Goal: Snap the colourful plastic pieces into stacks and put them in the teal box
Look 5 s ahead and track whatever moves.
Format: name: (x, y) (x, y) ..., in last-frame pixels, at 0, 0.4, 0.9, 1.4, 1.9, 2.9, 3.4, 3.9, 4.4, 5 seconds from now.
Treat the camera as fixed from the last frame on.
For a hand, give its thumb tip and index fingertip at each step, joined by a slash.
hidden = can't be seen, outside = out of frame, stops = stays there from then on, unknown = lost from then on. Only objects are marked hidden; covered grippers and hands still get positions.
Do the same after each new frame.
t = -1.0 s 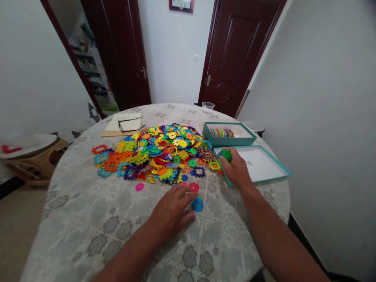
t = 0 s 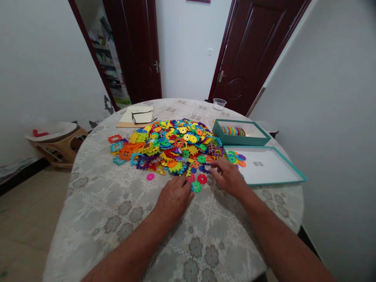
red round gear piece: (202, 179) (202, 179) (207, 193) (206, 191) (197, 189) (242, 160) (233, 160) stops
blue round gear piece: (192, 188) (192, 188) (188, 188) (193, 191) (188, 189) (241, 157) hidden hidden hidden hidden
purple square frame piece: (208, 168) (208, 168) (208, 168) (208, 168) (208, 168) (208, 168) (208, 168) (206, 174) (199, 182) (200, 179)
left hand: (191, 195)/(191, 191) (189, 192)/(187, 188) (186, 192)/(189, 183) (191, 198)/(190, 195) (186, 195)/(186, 192) (179, 183)/(179, 177) (180, 189)/(183, 182) (180, 188)/(182, 183) (176, 179)/(180, 168) (187, 183)/(188, 166)
right hand: (212, 170)/(210, 167) (201, 188)/(203, 181) (205, 188)/(205, 181) (206, 193)/(206, 191) (198, 194)/(198, 187) (245, 158)/(242, 151) (209, 173)/(203, 165) (206, 179)/(202, 172) (199, 187)/(195, 175) (199, 183)/(195, 171)

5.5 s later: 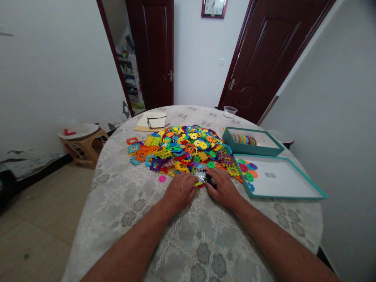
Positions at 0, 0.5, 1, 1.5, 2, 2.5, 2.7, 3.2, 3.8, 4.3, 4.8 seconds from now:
purple square frame piece: (210, 180) (212, 179) (211, 174) (212, 177) (206, 189) (197, 192) hidden hidden hidden hidden hidden
stack of square plastic pieces: (198, 183) (193, 177) (187, 190) (196, 192) (193, 188) (193, 193) (187, 184) (188, 185) (192, 192) stops
left hand: (195, 187)/(198, 185) (191, 176)/(196, 175) (187, 186)/(183, 190) (194, 188)/(191, 193) (190, 191)/(191, 192) (191, 199)/(197, 197) (184, 188)/(186, 185) (182, 189)/(186, 187) (190, 195)/(192, 195) (191, 197)/(197, 188) (192, 194)/(195, 190)
right hand: (208, 184)/(206, 174) (209, 183)/(207, 173) (214, 177)/(209, 175) (217, 176)/(213, 175) (212, 191)/(205, 184) (203, 196)/(197, 190) (202, 200)/(198, 189) (211, 188)/(208, 189) (208, 183)/(204, 180) (203, 193)/(196, 186) (204, 184)/(203, 177)

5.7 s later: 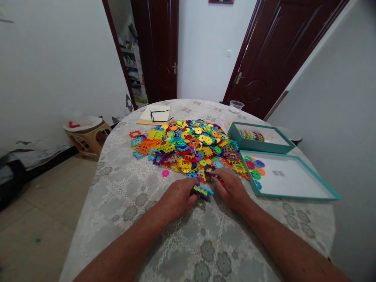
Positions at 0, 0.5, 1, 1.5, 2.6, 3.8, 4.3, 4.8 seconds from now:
stack of square plastic pieces: (201, 191) (202, 190) (203, 188) (202, 188) (201, 186) (266, 135) stops
left hand: (195, 196)/(202, 188) (196, 196)/(202, 189) (196, 195)/(201, 184) (196, 195)/(203, 179) (196, 189)/(204, 177) unknown
right hand: (215, 179)/(209, 175) (219, 175)/(215, 172) (214, 187)/(209, 186) (210, 194)/(201, 185) (207, 195)/(200, 181) (262, 131)/(266, 129) (263, 132)/(264, 134) (275, 126)/(268, 125)

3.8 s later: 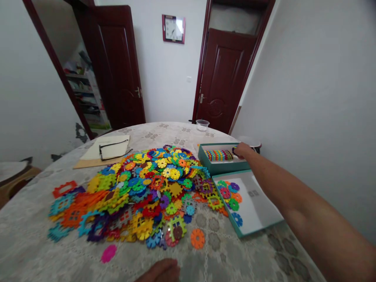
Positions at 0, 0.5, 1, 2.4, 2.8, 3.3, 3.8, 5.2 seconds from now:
grey square plastic piece: hidden hidden hidden (192, 209) (190, 213) (168, 244) (170, 259) (241, 152)
right hand: (231, 149)/(234, 147) (231, 150)/(233, 151) (239, 146)/(233, 145) (194, 210)/(195, 217) (196, 202)/(197, 213) (176, 232)/(173, 244) (172, 258)/(173, 250) (242, 150)/(239, 150)

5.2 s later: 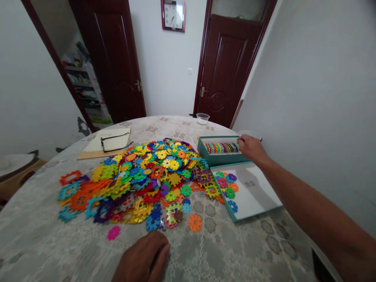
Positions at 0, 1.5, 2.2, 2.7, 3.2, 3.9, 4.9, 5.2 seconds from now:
lime square window piece: (173, 213) (173, 213) (173, 213) (173, 213) (173, 213) (178, 214) (173, 213) (154, 215)
left hand: (167, 247)/(168, 254) (172, 249)/(174, 235) (168, 244)/(171, 231) (169, 242)/(172, 220) (171, 239)/(173, 217) (178, 236)/(188, 220) (170, 217)/(171, 215) (144, 212)/(150, 206)
right hand: (240, 142)/(238, 143) (200, 232)/(197, 220) (199, 232)/(195, 228) (197, 232)/(184, 215) (197, 233)/(187, 220) (193, 226)/(186, 213) (194, 224)/(187, 212) (190, 236)/(186, 229)

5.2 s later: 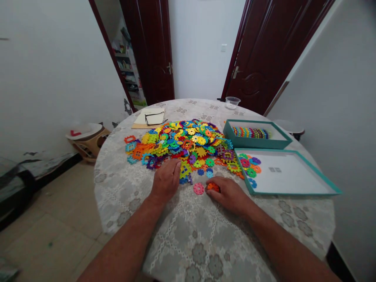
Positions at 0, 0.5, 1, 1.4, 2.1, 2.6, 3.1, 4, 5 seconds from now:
orange round gear piece: (213, 187) (213, 186) (205, 185) hidden hidden hidden hidden hidden (218, 191)
lime square window piece: (185, 169) (173, 185) (173, 182) stops
blue round gear piece: (184, 180) (184, 180) (191, 183) (199, 187) (197, 186) (199, 187) (204, 190) (203, 189) (208, 190)
light pink round gear piece: (199, 189) (199, 189) (198, 189) hidden hidden (199, 193) (204, 196) (204, 196) (208, 197)
left hand: (180, 164)/(182, 163) (171, 178)/(172, 178) (189, 189)/(188, 182) (197, 192)/(198, 188) (197, 189)/(197, 188) (195, 188)/(196, 186) (195, 188)/(199, 187) (198, 189)/(199, 189) (201, 191)/(203, 191)
right hand: (210, 191)/(207, 186) (210, 194)/(211, 193) (204, 193)/(200, 181) (203, 192)/(203, 188) (203, 191)/(204, 189) (204, 193)/(203, 190) (205, 192)/(204, 192) (206, 192)/(204, 192) (211, 197)/(209, 192)

